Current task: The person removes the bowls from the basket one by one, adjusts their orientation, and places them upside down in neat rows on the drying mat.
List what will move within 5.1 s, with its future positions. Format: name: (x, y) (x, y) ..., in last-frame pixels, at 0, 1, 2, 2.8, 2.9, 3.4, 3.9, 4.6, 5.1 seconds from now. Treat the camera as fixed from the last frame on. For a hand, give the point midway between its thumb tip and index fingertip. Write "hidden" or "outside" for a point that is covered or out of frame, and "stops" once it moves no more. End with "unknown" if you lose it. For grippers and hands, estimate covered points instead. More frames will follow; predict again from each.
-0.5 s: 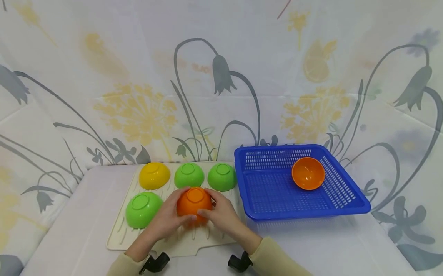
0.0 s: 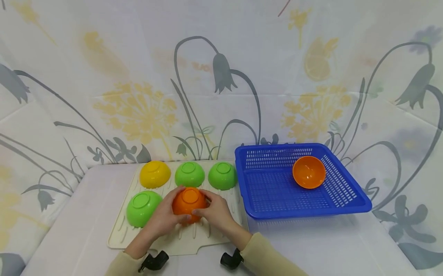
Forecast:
orange plastic bowl: (309, 172) (309, 172) (309, 172) (309, 172) (309, 172) (308, 172) (305, 171) (298, 163) (285, 167)
right hand: (198, 199) (199, 197) (243, 162) (308, 142) (310, 147) (314, 159) (317, 160) (311, 156) (295, 158)

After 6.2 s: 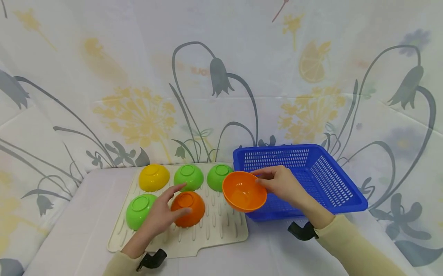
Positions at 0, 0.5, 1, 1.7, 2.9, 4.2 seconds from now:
orange plastic bowl: (244, 192) (230, 200) (225, 200) (221, 197) (219, 198) (212, 207)
left hand: (192, 196) (217, 202) (216, 199) (211, 200) (212, 205) (209, 206)
right hand: (256, 178) (242, 185) (238, 185) (237, 186) (230, 188) (221, 205)

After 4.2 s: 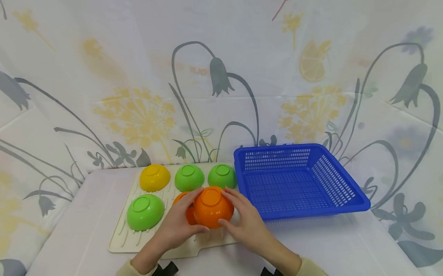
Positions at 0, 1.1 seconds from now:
left hand: (209, 207) (220, 204)
right hand: (221, 205) (231, 204)

